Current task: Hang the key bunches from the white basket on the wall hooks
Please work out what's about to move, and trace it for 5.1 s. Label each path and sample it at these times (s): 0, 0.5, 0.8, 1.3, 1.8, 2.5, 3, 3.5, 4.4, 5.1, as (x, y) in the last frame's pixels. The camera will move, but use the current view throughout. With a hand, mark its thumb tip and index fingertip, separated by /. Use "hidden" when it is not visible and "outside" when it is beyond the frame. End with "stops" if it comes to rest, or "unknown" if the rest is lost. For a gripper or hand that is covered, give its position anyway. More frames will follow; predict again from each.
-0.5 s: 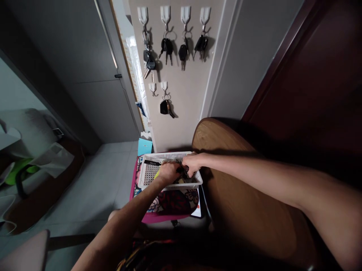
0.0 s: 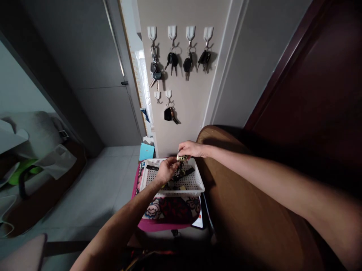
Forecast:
bunch of brass and silver keys on a ring: (182, 160) (172, 155) (167, 150) (155, 119) (159, 111) (160, 114) stops
left hand: (180, 163)/(181, 160) (170, 146)/(171, 147) (168, 140)/(169, 142) (155, 108)/(156, 109) (156, 102)/(157, 102) (168, 167)/(172, 169) (169, 171)/(173, 172) (169, 167)/(172, 164) (167, 94)/(137, 57) (164, 77)/(160, 76)
right hand: (178, 156)/(179, 155) (183, 153)/(182, 153) (184, 153)/(182, 153) (186, 154)/(184, 155) (186, 155)/(186, 157) (191, 158)/(187, 159) (192, 163)/(188, 162) (190, 152)/(186, 152) (188, 78)/(211, 35) (184, 68)/(188, 64)

